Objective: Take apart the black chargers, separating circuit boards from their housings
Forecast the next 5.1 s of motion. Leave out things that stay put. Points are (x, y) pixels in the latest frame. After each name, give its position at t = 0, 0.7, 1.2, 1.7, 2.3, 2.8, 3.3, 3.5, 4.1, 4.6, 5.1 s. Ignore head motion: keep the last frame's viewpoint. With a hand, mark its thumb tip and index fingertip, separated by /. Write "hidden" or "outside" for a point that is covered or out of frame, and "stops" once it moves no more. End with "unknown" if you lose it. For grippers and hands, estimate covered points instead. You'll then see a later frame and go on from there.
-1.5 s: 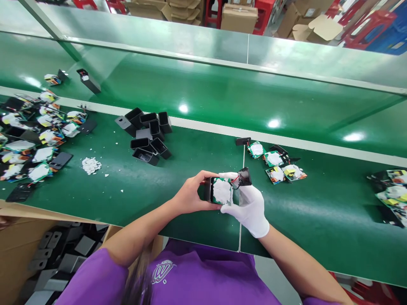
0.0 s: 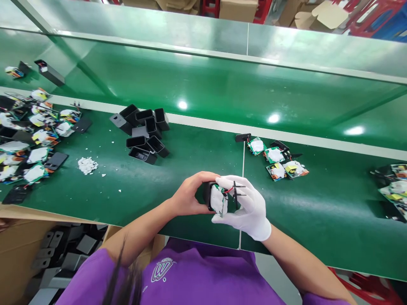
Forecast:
green circuit board with white paste and black plug cap: (219, 200) (217, 197) (226, 199) (220, 200) (233, 199) (236, 199) (230, 202) (228, 203) (222, 201) (221, 199) (220, 197)
left hand: (220, 211)/(219, 182) (216, 204)/(217, 179) (222, 212)/(220, 179) (221, 209)/(220, 180) (222, 216)/(218, 179) (222, 214)/(219, 180) (223, 218)/(220, 179) (223, 216)/(221, 179) (223, 214)/(221, 180) (223, 214)/(220, 181) (221, 210)/(219, 180)
right hand: (207, 212)/(216, 191) (206, 209)/(216, 184) (212, 219)/(226, 184) (209, 216)/(219, 186) (218, 219)/(231, 181) (226, 223)/(232, 180) (216, 226)/(223, 185) (214, 226)/(222, 188) (212, 218)/(219, 188) (209, 218)/(217, 188) (207, 214)/(217, 185)

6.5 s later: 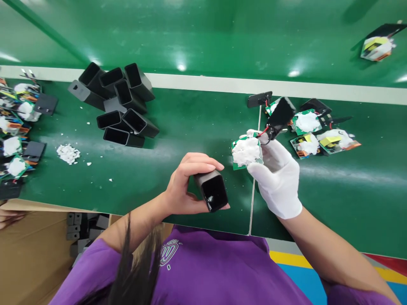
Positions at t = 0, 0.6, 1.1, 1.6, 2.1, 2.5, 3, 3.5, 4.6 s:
black charger housing: (212, 190) (214, 189) (213, 189) (207, 186) (212, 183) (209, 174) (208, 179) (210, 183) (210, 185)
green circuit board with white paste and black plug cap: (247, 152) (237, 154) (247, 157) (247, 171) (248, 186) (250, 170) (246, 178) (234, 194) (226, 191)
left hand: (233, 218)/(217, 171) (234, 217)/(221, 173) (232, 215)/(219, 171) (229, 217)/(219, 167) (229, 210)/(220, 165) (222, 185)/(214, 157) (229, 193)/(212, 162) (227, 195)/(225, 165) (227, 198)/(229, 166)
right hand: (246, 165)/(248, 132) (227, 164)/(235, 137) (241, 178)/(250, 140) unknown

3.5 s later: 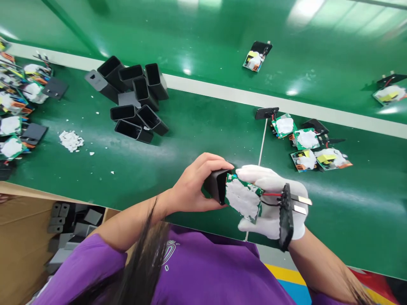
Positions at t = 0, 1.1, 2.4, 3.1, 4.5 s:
green circuit board with white paste and black plug cap: (243, 197) (234, 194) (231, 183) (235, 181) (235, 182)
left hand: (231, 199)/(235, 169) (231, 202)/(238, 171) (227, 201)/(232, 171) (232, 199)/(233, 170) (233, 211)/(227, 167)
right hand: (230, 217)/(249, 188) (225, 212)/(234, 179) (220, 200)/(228, 172) (226, 201)/(232, 173) (230, 206)/(242, 167)

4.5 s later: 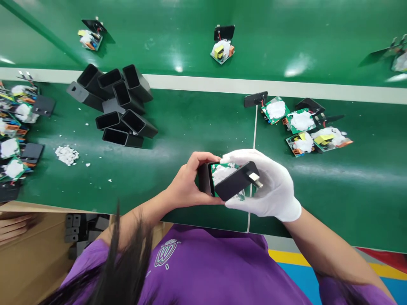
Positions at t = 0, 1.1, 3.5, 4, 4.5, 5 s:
black charger housing: (205, 179) (206, 166) (225, 166) (219, 176) stops
green circuit board with white paste and black plug cap: (224, 176) (218, 167) (240, 165) (236, 175) (232, 174) (235, 179)
circuit board with yellow transformer and black plug cap: (401, 61) (355, 57) (249, 124) stops
left hand: (228, 205)/(217, 161) (220, 180)/(221, 154) (239, 186)/(241, 149) (227, 183)/(233, 161) (230, 186)/(231, 160) (229, 187)/(233, 160)
right hand: (222, 201)/(227, 160) (346, 52)/(357, 42) (238, 170)/(236, 140) (232, 176)/(232, 170) (239, 185)/(238, 156) (232, 199)/(247, 177)

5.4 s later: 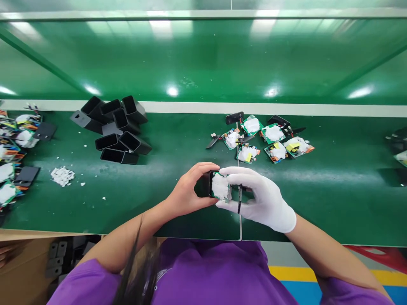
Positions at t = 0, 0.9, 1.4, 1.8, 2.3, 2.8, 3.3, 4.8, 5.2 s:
black charger housing: (206, 185) (206, 186) (207, 190) (207, 189) (207, 190) (214, 193) (213, 195) (218, 188) (220, 187)
green circuit board with white paste and black plug cap: (221, 186) (219, 189) (219, 192) (220, 190) (219, 188) (222, 192) (222, 195) (220, 188) (220, 186)
left hand: (216, 196)/(219, 171) (213, 192)/(221, 172) (218, 198)/(223, 174) (217, 201)/(222, 176) (223, 204)/(225, 177) (220, 216)/(225, 178) (219, 221)/(221, 181) (223, 210)/(225, 177) (225, 206)/(224, 176)
right hand: (219, 199)/(228, 195) (218, 194)/(219, 195) (218, 200)/(219, 199) (221, 197)/(216, 184) (221, 193)/(218, 184) (227, 190)/(222, 180) (222, 193)/(219, 177) (214, 197)/(214, 167) (212, 196)/(208, 170)

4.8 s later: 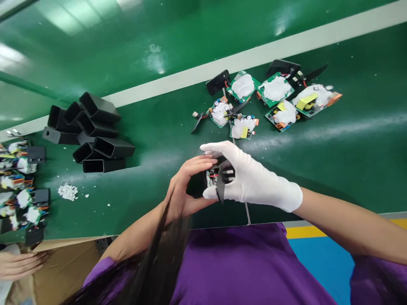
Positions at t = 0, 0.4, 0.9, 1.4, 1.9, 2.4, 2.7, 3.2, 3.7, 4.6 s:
black charger housing: (211, 179) (217, 176) (212, 169) (202, 169) (200, 170) (193, 183) (181, 176) (175, 183) (174, 184) hidden
green circuit board with white paste and black plug cap: (213, 178) (216, 175) (207, 169) (198, 170) (197, 169) (193, 182) (180, 174) (174, 181) (173, 183) hidden
left hand: (222, 200)/(214, 165) (222, 196)/(211, 165) (205, 171)/(206, 156) (194, 168)/(200, 150) (192, 166)/(213, 163) (198, 162)/(210, 165) (182, 161)/(202, 165) (183, 169)/(194, 185) (180, 166)/(197, 170) unknown
right hand: (207, 190)/(201, 155) (205, 188)/(198, 158) (200, 178)/(193, 148) (198, 182)/(193, 143) (196, 179)/(193, 152) (197, 184)/(188, 168) (199, 171)/(187, 151) (195, 184)/(183, 163) (197, 184)/(183, 164) (204, 158)/(194, 140)

